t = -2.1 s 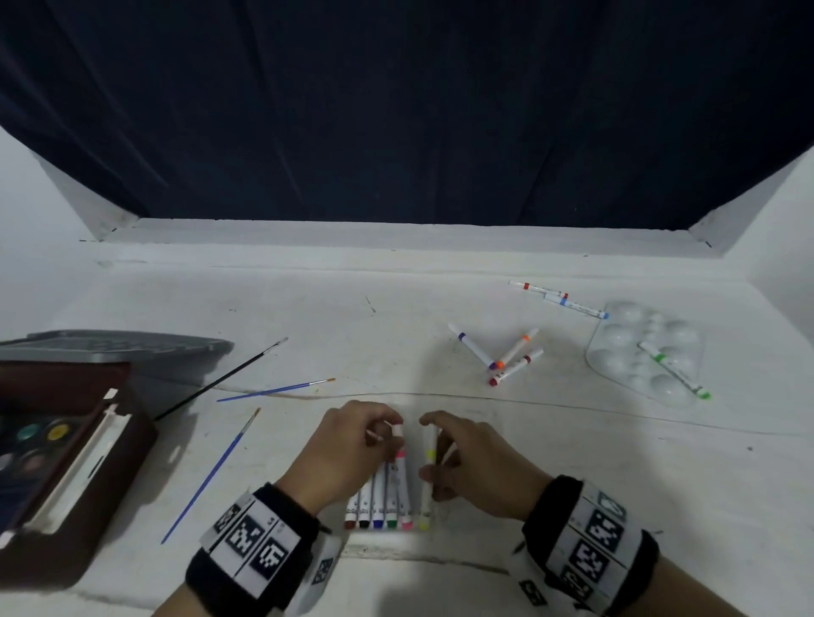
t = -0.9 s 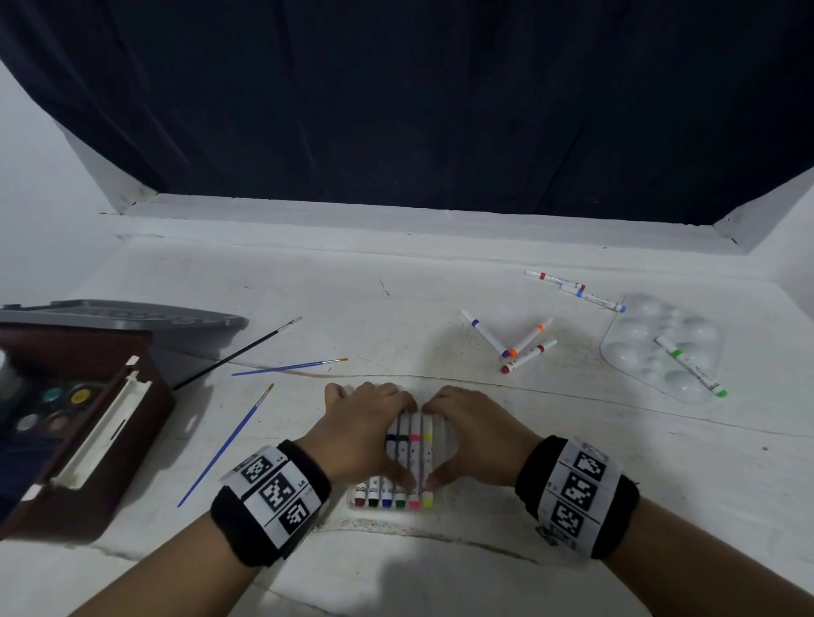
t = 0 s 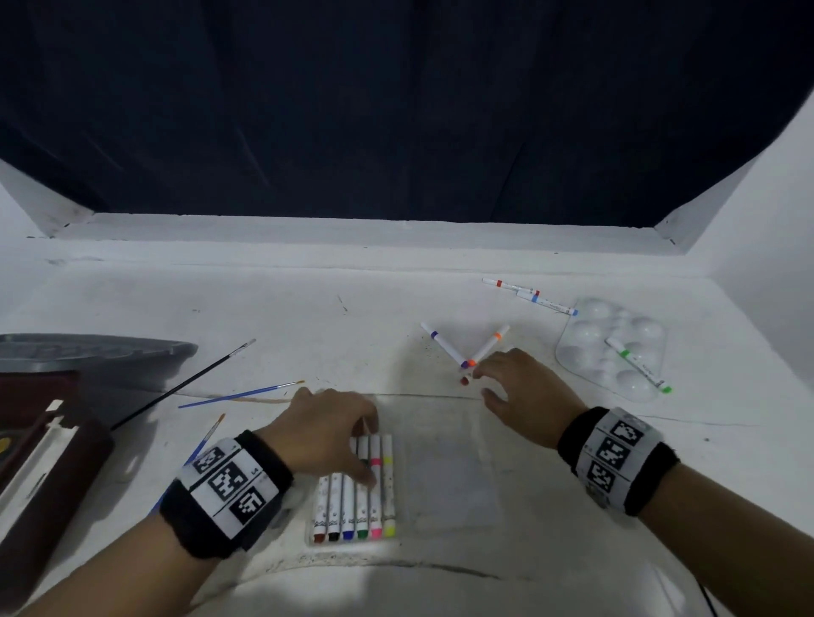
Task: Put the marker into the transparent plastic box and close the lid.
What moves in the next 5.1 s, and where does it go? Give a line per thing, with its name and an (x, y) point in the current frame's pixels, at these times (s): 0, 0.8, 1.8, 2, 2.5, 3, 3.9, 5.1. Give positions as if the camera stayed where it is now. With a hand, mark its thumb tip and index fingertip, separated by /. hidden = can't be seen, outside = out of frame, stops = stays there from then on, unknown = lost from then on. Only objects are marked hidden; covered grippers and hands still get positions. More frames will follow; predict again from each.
purple marker: (444, 345) (442, 362) (403, 442) (413, 477) (419, 481) (418, 481) (418, 482) hidden
dark red marker: (473, 377) (514, 376) (486, 429) (464, 461) (438, 473) (442, 480) (432, 484) hidden
left hand: (384, 479)/(377, 432) (417, 342)/(430, 345) (398, 429)/(393, 392) (419, 458)/(416, 424) (432, 484)/(419, 429) (428, 504)/(419, 422) (427, 510)/(412, 440) (485, 345)/(488, 328)
right hand: (484, 390)/(471, 375) (519, 386)/(513, 381) (466, 421)/(476, 423) (450, 443)/(459, 413) (428, 462)/(422, 413) (432, 453)/(426, 423) (428, 502)/(426, 441) (655, 364)/(638, 355)

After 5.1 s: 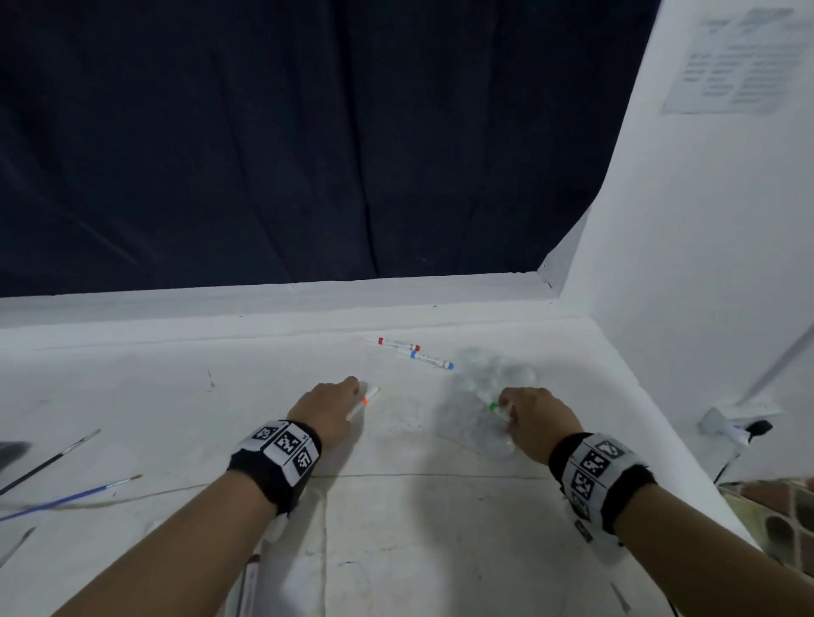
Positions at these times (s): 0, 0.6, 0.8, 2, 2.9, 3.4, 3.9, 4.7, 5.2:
orange marker: (362, 403) (288, 462) (241, 523) (267, 585) (272, 586) stops
light green marker: (497, 410) (421, 444) (358, 503) (277, 585) (285, 583) stops
red marker: (396, 343) (396, 343) (396, 343) (396, 343) (396, 343) (396, 343) (401, 345) (337, 375) (219, 529)
light blue marker: (427, 359) (427, 359) (427, 359) (427, 359) (427, 359) (427, 359) (424, 358) (419, 416) (384, 488)
left hand: (346, 415)/(354, 395) (296, 486)/(286, 398) (246, 549)/(233, 458) outside/(275, 515) outside/(275, 521) (332, 394)/(332, 382) (381, 346)/(397, 331) (320, 373)/(333, 365) (198, 527)/(192, 489)
right hand: (516, 420)/(503, 410) (422, 455)/(409, 398) (365, 511)/(351, 450) outside/(276, 541) (261, 616)/(277, 543) (413, 396)/(415, 383) (441, 367)/(432, 359) (437, 413)/(423, 407) (398, 506)/(399, 506)

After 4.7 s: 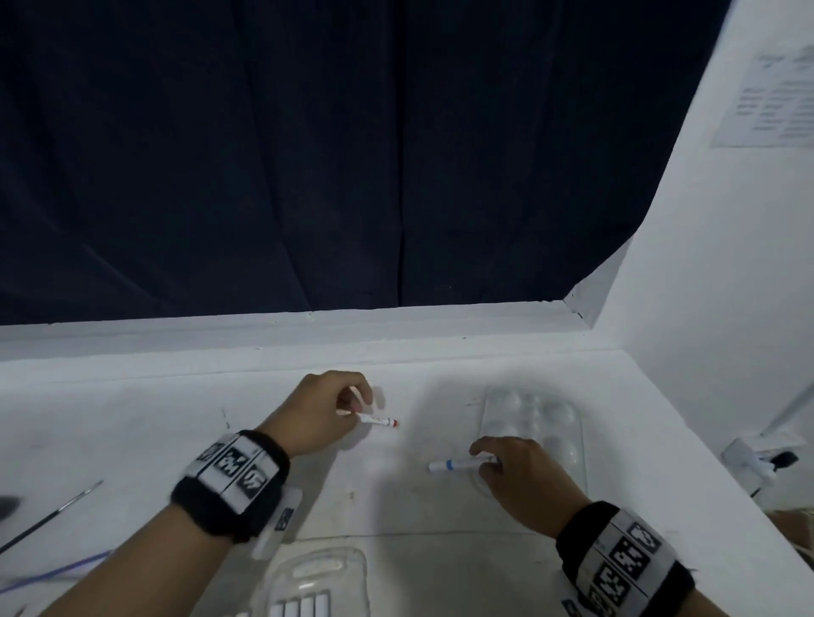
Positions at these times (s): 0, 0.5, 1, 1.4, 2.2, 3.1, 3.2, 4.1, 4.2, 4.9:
red marker: (373, 419) outside outside outside outside outside outside outside outside hidden
light blue marker: (462, 464) (431, 555) outside outside outside outside outside outside outside hidden
transparent plastic marker box: (299, 589) (299, 589) (299, 589) (299, 589) (299, 589) (299, 589) (299, 589) outside outside (221, 595)
left hand: (355, 417)/(370, 409) outside/(231, 578) outside/(314, 609) outside/(340, 579) outside/(336, 583) outside outside outside outside outside
right hand: (486, 463)/(467, 455) (451, 576)/(452, 576) outside/(362, 574) outside/(343, 578) outside/(343, 603) outside/(336, 607) outside/(332, 605) outside/(336, 609) outside/(328, 615) outside

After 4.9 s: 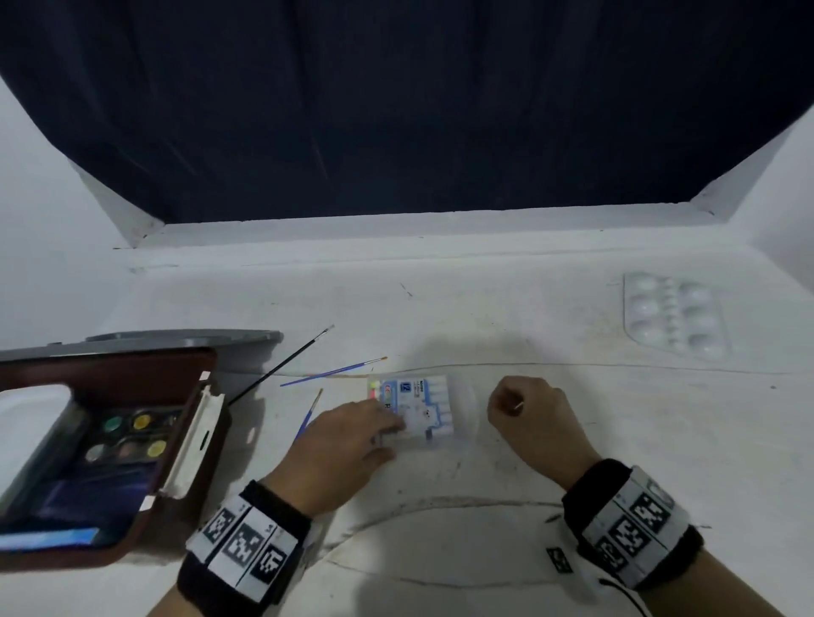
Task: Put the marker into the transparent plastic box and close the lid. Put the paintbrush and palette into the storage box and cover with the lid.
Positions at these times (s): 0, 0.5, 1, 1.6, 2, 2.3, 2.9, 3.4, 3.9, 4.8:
transparent plastic marker box: (420, 410) (414, 404) (416, 408) (415, 408) (415, 396) (375, 384) (91, 445) (85, 464) (107, 442) (126, 436)
left hand: (394, 450)/(402, 425) (390, 437)/(394, 374) (388, 441)/(391, 378) (392, 439)/(398, 375) (409, 426)/(402, 372) (285, 400)/(290, 365) outside outside/(11, 439) outside (39, 433)/(60, 445)
right hand: (493, 406)/(497, 419) (426, 435)/(428, 366) (433, 442)/(427, 366) (420, 452)/(421, 366) (426, 437)/(428, 348) (386, 449)/(395, 337) (45, 510)/(121, 395) (41, 517)/(103, 435) (83, 487)/(115, 409) (207, 414)/(202, 411)

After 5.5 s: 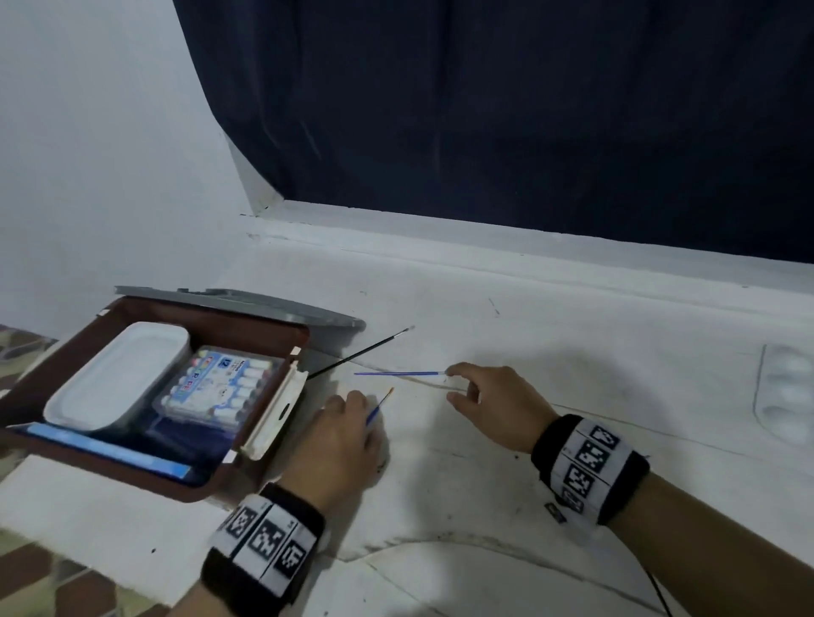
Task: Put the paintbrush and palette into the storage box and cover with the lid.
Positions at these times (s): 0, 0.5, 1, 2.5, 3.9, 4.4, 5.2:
blue paintbrush: (370, 417) (383, 413) (374, 330) (498, 496) (594, 348) (535, 305) (285, 324)
blue paintbrush: (408, 373) (410, 373) (504, 371) (533, 492) (624, 350) (560, 308) (279, 323)
black paintbrush: (360, 354) (360, 354) (363, 350) (534, 498) (630, 352) (574, 293) (256, 305)
left hand: (377, 433)/(364, 422) (394, 404)/(379, 421) (377, 354)/(372, 336) (547, 470)/(532, 489) (504, 351)/(540, 372) (492, 320)/(556, 324) (106, 334)/(126, 335)
right hand: (449, 391)/(444, 374) (444, 373)/(450, 375) (536, 383)/(543, 396) (550, 445)/(554, 459) (661, 300)/(640, 314) (560, 269)/(552, 277) (256, 293)/(263, 306)

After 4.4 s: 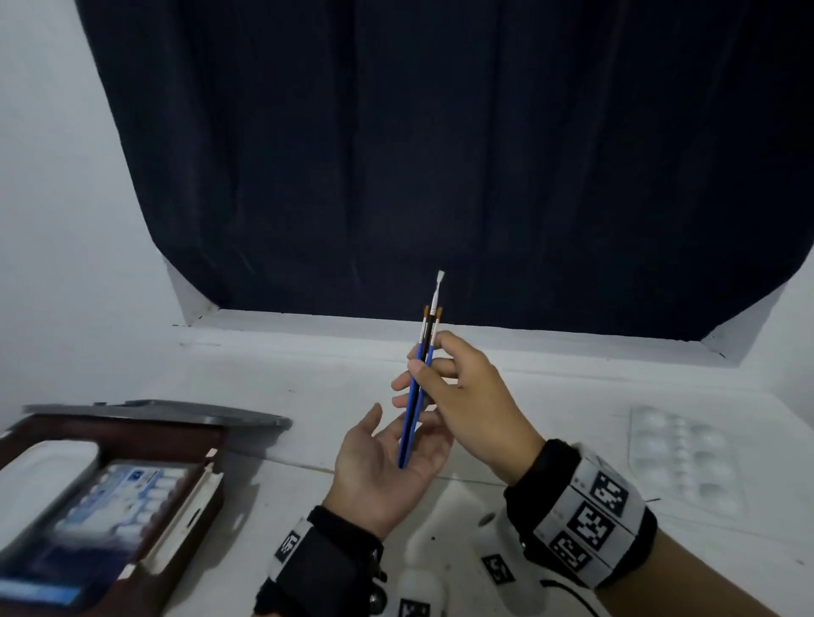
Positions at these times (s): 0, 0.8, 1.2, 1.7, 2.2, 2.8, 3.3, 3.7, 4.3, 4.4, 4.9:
blue paintbrush: (413, 388) (163, 423) (31, 461) (24, 504) (3, 509) stops
blue paintbrush: (422, 388) (115, 419) outside outside outside hidden hidden hidden hidden hidden hidden
black paintbrush: (421, 375) (131, 406) outside outside outside hidden hidden hidden hidden hidden hidden
white paint palette: (686, 459) (686, 459) (686, 459) (686, 459) (686, 459) (686, 459) (686, 459) (679, 456) (541, 495) (531, 505) (503, 516)
left hand: (385, 404)/(432, 402) (10, 449)/(30, 449) outside outside outside outside (354, 525)/(363, 512) (432, 554)/(436, 535) (425, 551)/(432, 536) (425, 551)/(434, 538) (411, 546)/(420, 528)
right hand: (415, 358)/(412, 364) (166, 398)/(173, 409) (17, 445)/(40, 448) (6, 494)/(29, 493) outside/(5, 476) (70, 433)/(68, 437) (478, 503)/(474, 506) (624, 485)/(636, 472) (544, 541)/(553, 513) (538, 563)/(546, 511) (524, 558)/(510, 525)

